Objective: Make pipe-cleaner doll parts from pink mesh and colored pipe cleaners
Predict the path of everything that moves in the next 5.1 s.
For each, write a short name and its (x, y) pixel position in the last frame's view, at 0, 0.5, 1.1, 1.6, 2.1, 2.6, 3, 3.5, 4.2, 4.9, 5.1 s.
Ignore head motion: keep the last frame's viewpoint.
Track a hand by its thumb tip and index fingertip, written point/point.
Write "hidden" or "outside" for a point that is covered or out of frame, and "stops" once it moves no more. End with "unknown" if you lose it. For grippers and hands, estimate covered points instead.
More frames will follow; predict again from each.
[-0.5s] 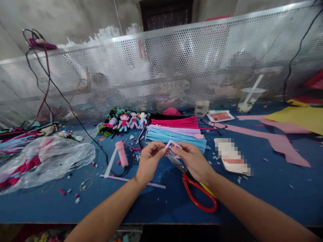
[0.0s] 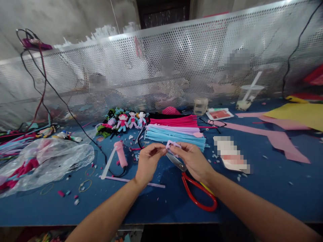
right hand: (171, 146)/(168, 148) (171, 146)/(168, 148) (170, 147)/(169, 149) (171, 147)/(171, 152) (171, 148)/(172, 153) (171, 149)/(172, 153) (171, 149)/(172, 154) (171, 149)/(172, 153) (169, 151)/(166, 151) (170, 148)/(169, 152) (171, 148)/(169, 152)

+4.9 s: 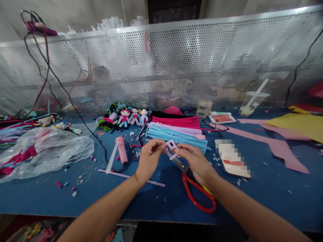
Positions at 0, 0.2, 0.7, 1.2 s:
right hand: (174, 147)/(172, 151) (175, 147)/(172, 151) (173, 148)/(170, 148) (174, 147)/(171, 142)

